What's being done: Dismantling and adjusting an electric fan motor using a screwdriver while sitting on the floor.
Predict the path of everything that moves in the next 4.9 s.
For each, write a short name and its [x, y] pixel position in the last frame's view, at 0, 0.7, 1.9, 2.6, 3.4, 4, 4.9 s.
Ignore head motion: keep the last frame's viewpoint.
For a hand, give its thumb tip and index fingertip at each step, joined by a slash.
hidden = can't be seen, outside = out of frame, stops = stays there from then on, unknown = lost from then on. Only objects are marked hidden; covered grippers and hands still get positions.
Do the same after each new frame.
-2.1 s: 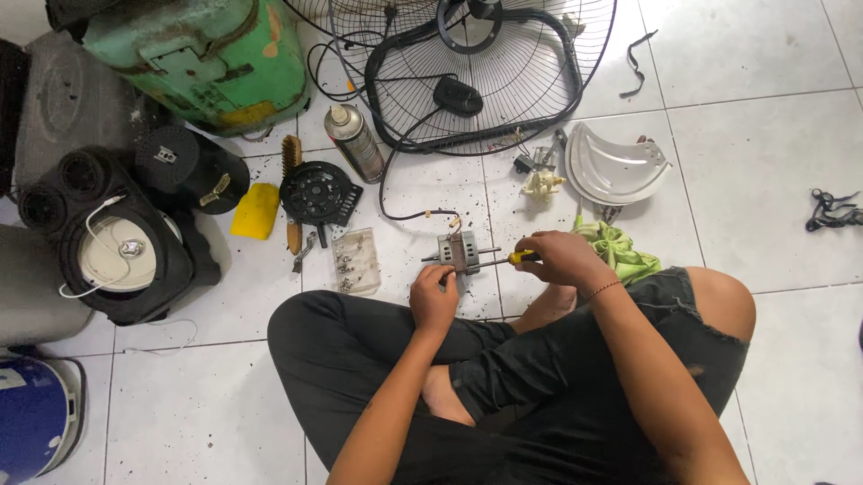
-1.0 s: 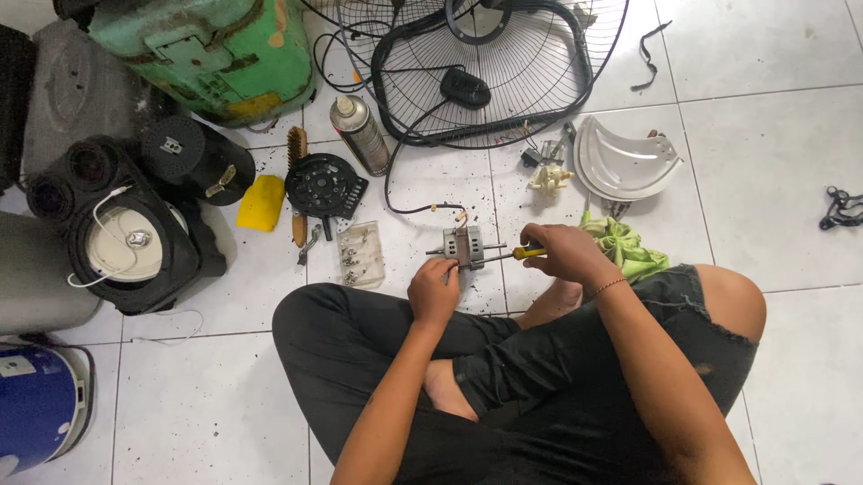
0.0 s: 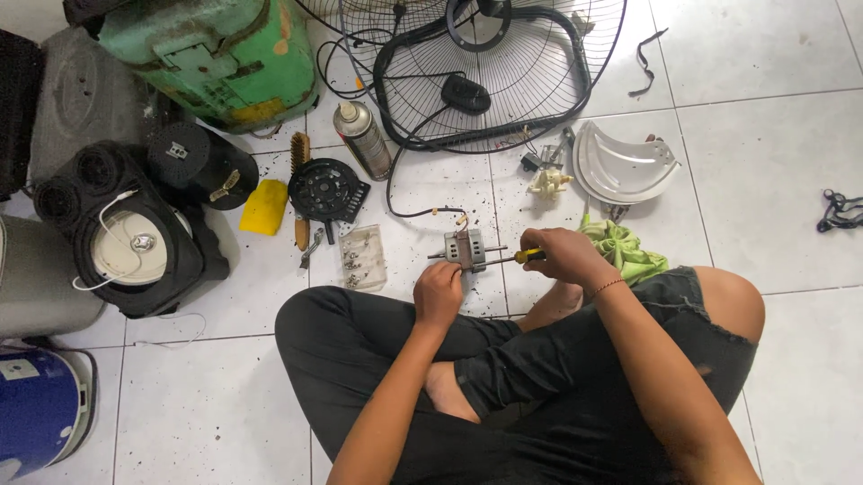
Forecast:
left hand: [458, 272]/[458, 267] [458, 271]/[460, 267] [457, 267]/[456, 264] [456, 260]/[442, 247] [458, 267]/[449, 254] [454, 266]/[443, 252] [457, 274]/[444, 259]

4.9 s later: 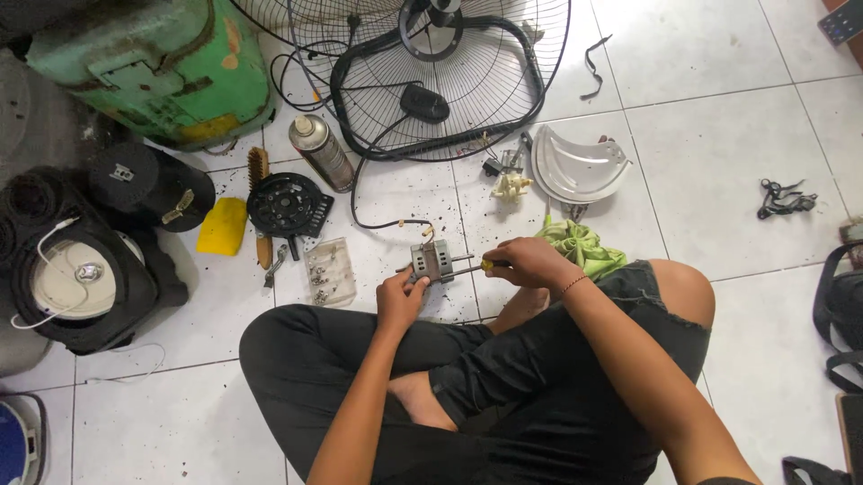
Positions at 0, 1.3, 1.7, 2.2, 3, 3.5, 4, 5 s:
yellow and green handled screwdriver: [487, 265] [485, 267] [489, 270] [510, 249] [487, 230] stops
left hand: [427, 279]/[413, 264] [428, 278]/[415, 260] [430, 282]/[414, 261] [432, 282]/[413, 262] [339, 253]/[334, 253] [338, 259]/[333, 255] [443, 268]/[439, 258] [435, 269]/[430, 260]
right hand: [490, 275]/[486, 267] [491, 276]/[485, 264] [494, 280]/[485, 268] [509, 262]/[505, 251] [488, 225]/[496, 219] [489, 223]/[496, 221] [461, 244]/[465, 269] [445, 268]/[445, 261]

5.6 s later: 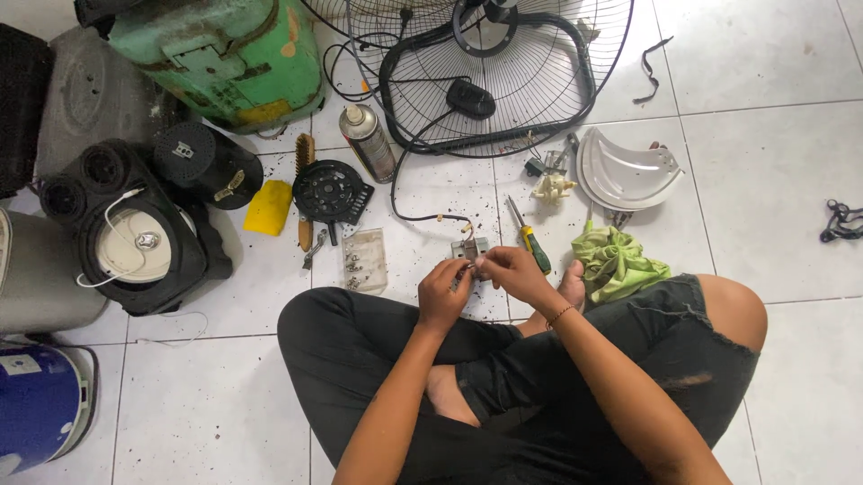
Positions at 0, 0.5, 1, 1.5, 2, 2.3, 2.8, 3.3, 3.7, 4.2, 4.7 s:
left hand: [470, 270]/[467, 262] [471, 270]/[466, 262] [471, 268]/[467, 266] [472, 268]/[468, 259] [476, 273]/[470, 259] [471, 271]/[469, 263] [470, 269]/[468, 263] [464, 264]/[464, 270] [468, 266]/[465, 271] [428, 255]/[428, 262] [429, 257]/[434, 264]
right hand: [478, 266]/[479, 266] [479, 264]/[479, 264] [479, 265]/[479, 266] [478, 264]/[478, 266] [477, 265]/[476, 267] [478, 265]/[476, 266] [478, 265]/[476, 267] [475, 270]/[475, 268] [474, 265]/[476, 281] [501, 247]/[507, 254] [499, 256]/[502, 263]

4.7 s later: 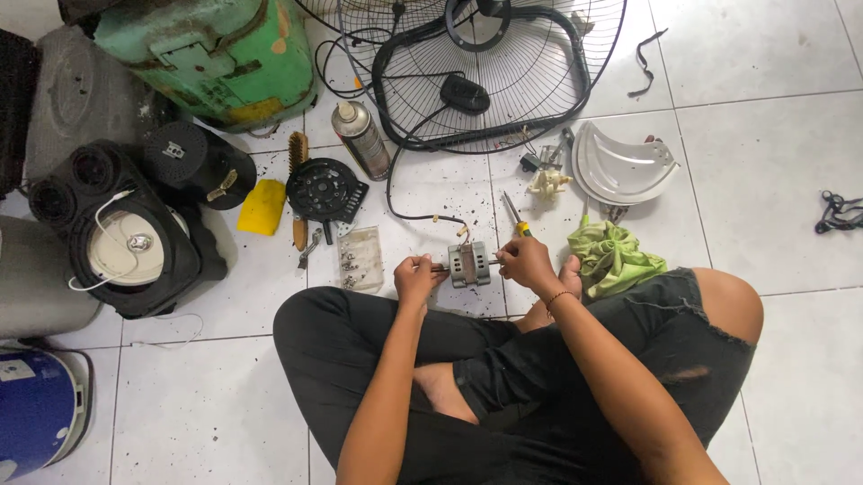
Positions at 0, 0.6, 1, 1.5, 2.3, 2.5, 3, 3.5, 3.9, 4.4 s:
gray metal fan motor: [468, 264] [470, 253] [473, 257] [465, 247] [465, 259] [466, 264] [466, 263] [468, 263] [470, 278] [472, 276]
left hand: [427, 255]/[432, 262] [426, 247]/[429, 252] [445, 252]/[447, 259] [437, 248]/[441, 254] [441, 254]/[440, 264] [440, 250]/[438, 253] [445, 244]/[440, 247] [445, 262]/[439, 261] [450, 271]/[446, 272] [456, 258]/[454, 253]
right hand: [497, 253]/[500, 260] [492, 244]/[492, 246] [493, 238]/[494, 240] [498, 237]/[494, 240] [486, 247]/[484, 252] [486, 252]/[491, 253] stops

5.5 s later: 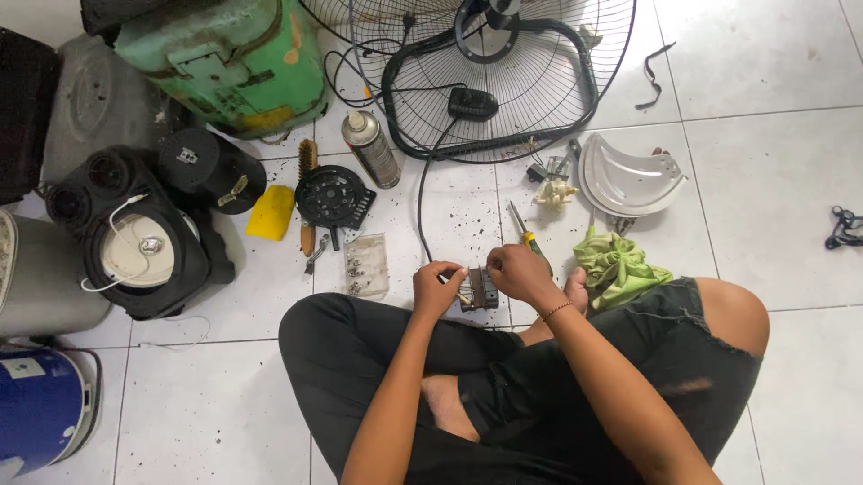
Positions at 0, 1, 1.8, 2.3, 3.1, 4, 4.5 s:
yellow and green handled screwdriver: [529, 237] [529, 237] [529, 237] [527, 242] [543, 256] [532, 265] [530, 266]
right hand: [495, 269]/[492, 268] [481, 273]/[474, 260] [485, 267]/[486, 255] [535, 260]/[541, 251] [534, 259]/[540, 258] [524, 267]/[532, 267] [525, 268]/[533, 268]

